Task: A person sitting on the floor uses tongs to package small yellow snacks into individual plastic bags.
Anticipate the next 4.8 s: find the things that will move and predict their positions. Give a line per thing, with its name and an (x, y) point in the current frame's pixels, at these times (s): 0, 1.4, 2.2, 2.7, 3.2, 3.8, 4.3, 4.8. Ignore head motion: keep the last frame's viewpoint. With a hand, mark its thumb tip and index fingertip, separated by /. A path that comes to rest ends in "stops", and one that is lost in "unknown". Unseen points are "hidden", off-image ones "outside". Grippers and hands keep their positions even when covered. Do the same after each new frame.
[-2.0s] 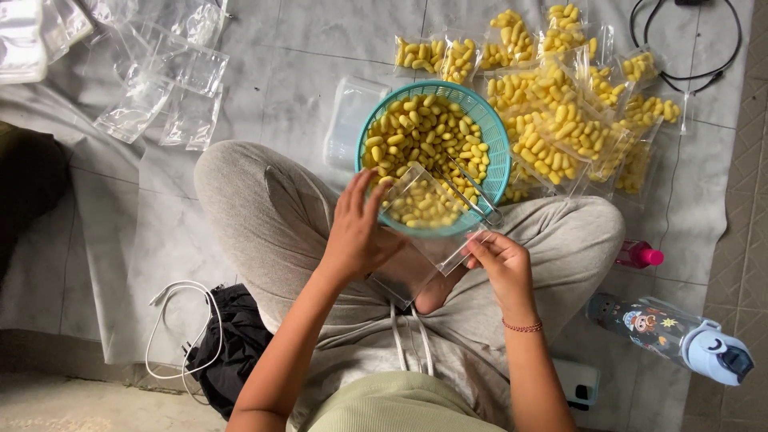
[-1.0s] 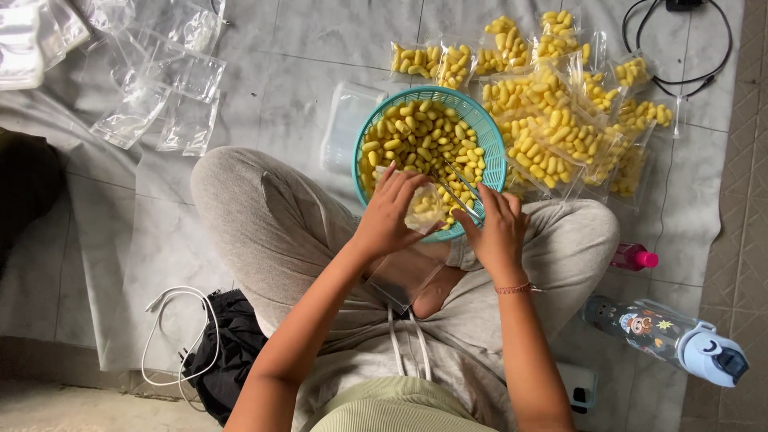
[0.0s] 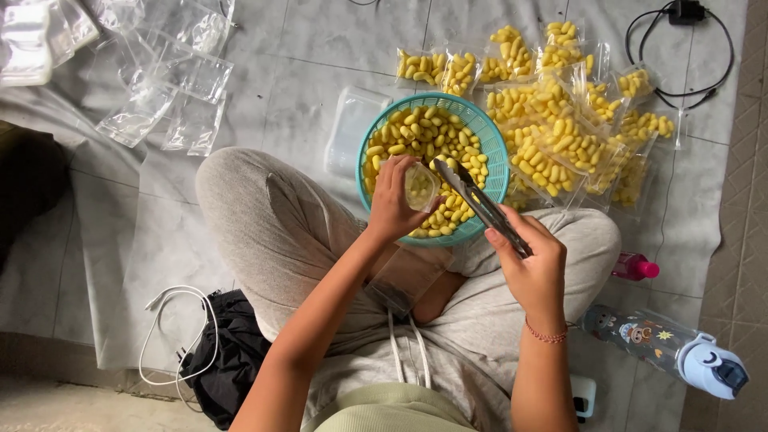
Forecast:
metal tongs: (482, 208) (484, 217) (505, 228) (470, 186) (482, 210) (463, 183) (484, 207) (461, 189)
clear plastic zip bag: (419, 188) (423, 187) (433, 197) (422, 195) (427, 194) (421, 194) (428, 191) (421, 195)
left hand: (440, 195)/(416, 159) (443, 194)/(417, 158) (455, 208)/(432, 167) (449, 209)/(418, 159) (446, 201)/(422, 161) (445, 200)/(415, 161) (450, 196)/(422, 158) (443, 196)/(415, 164)
right hand: (485, 231)/(495, 209) (488, 243)/(496, 214) (517, 254)/(527, 216) (466, 199)/(481, 189) (489, 236)/(497, 204) (461, 195)/(474, 182) (492, 232)/(503, 204) (462, 210)/(474, 187)

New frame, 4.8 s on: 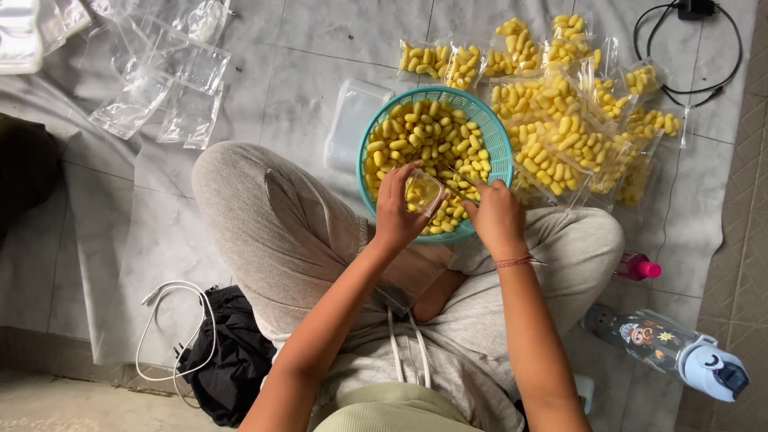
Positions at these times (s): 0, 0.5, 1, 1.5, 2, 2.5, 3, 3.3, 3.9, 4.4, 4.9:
metal tongs: (463, 187) (503, 200) (475, 226) (517, 196) (488, 165) (496, 211) (495, 201) (466, 191) (480, 215) (475, 196) (475, 186)
clear plastic zip bag: (424, 193) (428, 189) (452, 206) (432, 197) (431, 196) (431, 192) (419, 192) stops
left hand: (446, 194)/(418, 162) (450, 192)/(421, 158) (456, 221)/(463, 183) (454, 205)/(425, 158) (456, 208)/(423, 158) (459, 203)/(420, 156) (444, 197)/(409, 159) stops
right hand: (464, 208)/(477, 185) (510, 228)/(523, 200) (475, 245)/(488, 221) (516, 215)/(541, 201) (485, 176)/(500, 167) (501, 231)/(516, 206) (495, 223)/(511, 202) (467, 207)/(481, 190) (482, 241)/(499, 217) (478, 217)/(498, 196) (472, 201)/(484, 187)

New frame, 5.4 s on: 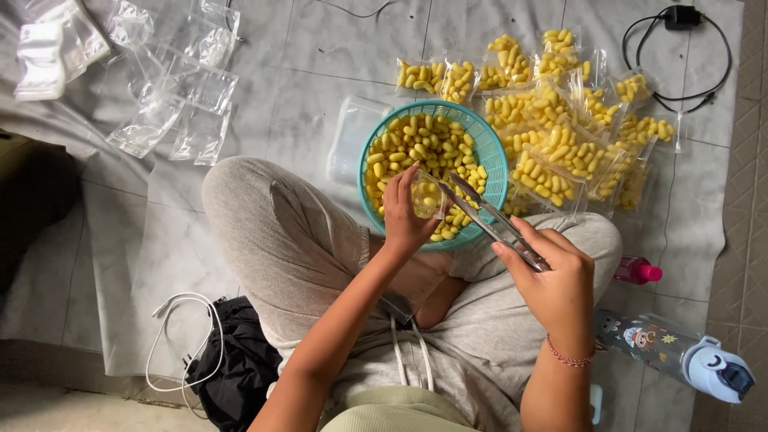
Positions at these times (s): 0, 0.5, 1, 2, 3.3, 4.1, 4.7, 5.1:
metal tongs: (494, 222) (465, 215) (479, 207) (507, 217) (476, 228) (466, 180) (498, 209) (506, 199)
clear plastic zip bag: (427, 198) (439, 205) (426, 196) (430, 198) (435, 212) (424, 198) (428, 198) (431, 199)
left hand: (446, 202)/(414, 164) (442, 217)/(437, 172) (438, 204)/(418, 160) (438, 209)/(416, 173) (451, 231)/(422, 194) (435, 214)/(420, 179) stops
right hand: (495, 245)/(510, 221) (467, 232)/(477, 209) (470, 219)/(481, 199) (514, 240)/(531, 208) (488, 246)/(492, 223) (469, 196)/(482, 177) (503, 227)/(515, 195) (516, 218)/(526, 188)

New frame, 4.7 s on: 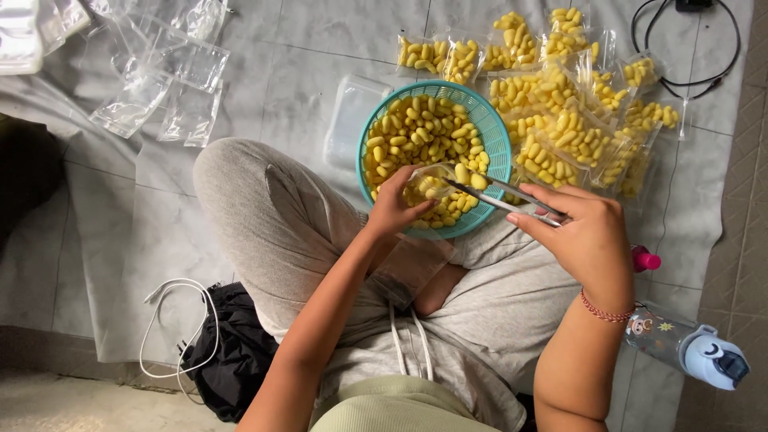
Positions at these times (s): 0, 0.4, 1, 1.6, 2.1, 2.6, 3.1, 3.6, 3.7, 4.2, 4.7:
metal tongs: (506, 199) (511, 190) (501, 200) (551, 192) (466, 190) (475, 184) stops
clear plastic zip bag: (431, 186) (431, 187) (443, 191) (432, 179) (420, 184) (438, 203) (441, 204) (449, 210) (450, 211) (445, 210) (457, 213)
left hand: (436, 200)/(428, 167) (438, 203)/(427, 168) (454, 204)/(444, 175) (433, 177)/(433, 160) (427, 158)/(424, 154) (452, 172)/(455, 173) (451, 181)/(446, 179) (463, 186)/(454, 190) (463, 189)/(456, 188) (441, 181)/(437, 190) (452, 191)/(441, 198)
right hand: (510, 218)/(523, 185) (525, 209)/(536, 178) (514, 223)/(525, 196) (562, 213)/(580, 189) (464, 207)/(482, 181) (470, 179)/(471, 180) (463, 180)/(463, 184) (461, 184)/(463, 192) (459, 182)/(462, 191) (456, 185)/(456, 190) (454, 190)/(457, 196)

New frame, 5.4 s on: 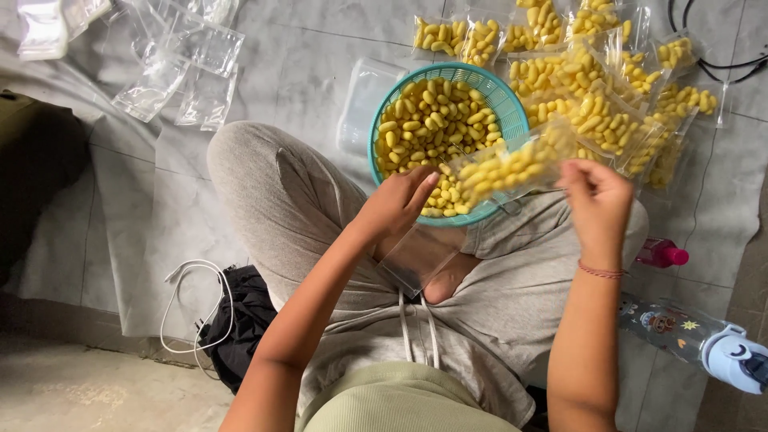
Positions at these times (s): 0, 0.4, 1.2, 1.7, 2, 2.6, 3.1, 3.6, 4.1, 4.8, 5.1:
metal tongs: (483, 168) (483, 168) (483, 168) (483, 168) (483, 168) (483, 168) (483, 182) (459, 145) (513, 183) (466, 171) (494, 168)
clear plastic zip bag: (510, 166) (591, 136) stops
clear plastic zip bag: (420, 257) (432, 256) (441, 241) (456, 209) (458, 240) (434, 224) (427, 179) (426, 174) (434, 168) (426, 173) (427, 170)
left hand: (438, 177)/(439, 181) (447, 270)/(439, 225) (431, 218)/(430, 217) (427, 250)/(442, 195) (471, 287)/(479, 204) (454, 257)/(478, 206) (449, 190)/(431, 157) (446, 184)/(427, 147) (455, 178)/(434, 137) (448, 180)/(425, 148) (448, 178)/(425, 145)
right hand: (564, 165)/(561, 164) (621, 165)/(650, 156) (528, 193)/(533, 176) (475, 226)/(475, 227) (465, 245)/(465, 261) (466, 239)/(462, 250) (485, 210)/(499, 183) (456, 171)/(470, 148) (515, 217)/(524, 186) (466, 198)/(483, 174) (499, 194)/(510, 170)

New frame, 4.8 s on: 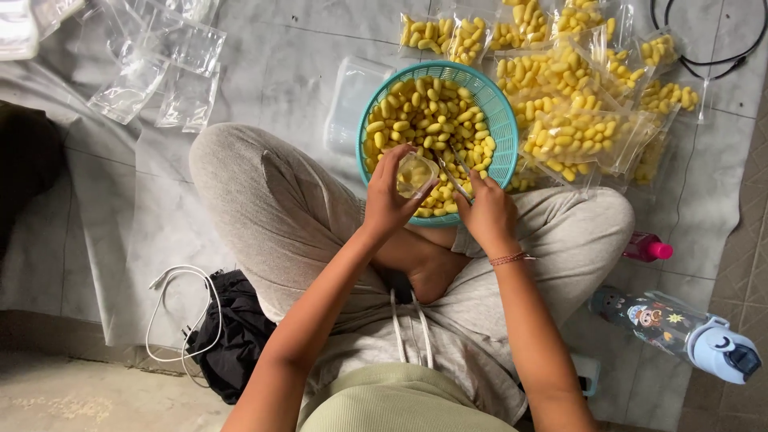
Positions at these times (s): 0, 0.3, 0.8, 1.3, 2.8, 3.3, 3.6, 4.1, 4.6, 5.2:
metal tongs: (456, 173) (488, 172) (507, 174) (463, 179) (484, 186) (466, 207) (557, 195) (473, 144) (530, 175) (462, 206)
clear plastic zip bag: (415, 174) (417, 171) (424, 171) (421, 174) (442, 176) (439, 189) (432, 177) (431, 178) (431, 177) (433, 184)
left hand: (437, 180)/(414, 149) (437, 179)/(414, 145) (443, 180)/(420, 143) (442, 179)/(420, 146) (459, 203)/(435, 138) (436, 199)/(441, 161) (421, 196)/(426, 153) (428, 191)/(424, 153) stops
right hand: (456, 197)/(472, 173) (489, 194)/(499, 170) (512, 205)/(532, 175) (461, 201)/(479, 180) (458, 188)/(474, 169) (440, 206)/(457, 189) (559, 212)/(600, 190) (458, 146)/(477, 133) (531, 178)/(568, 167) (437, 208)/(460, 189)

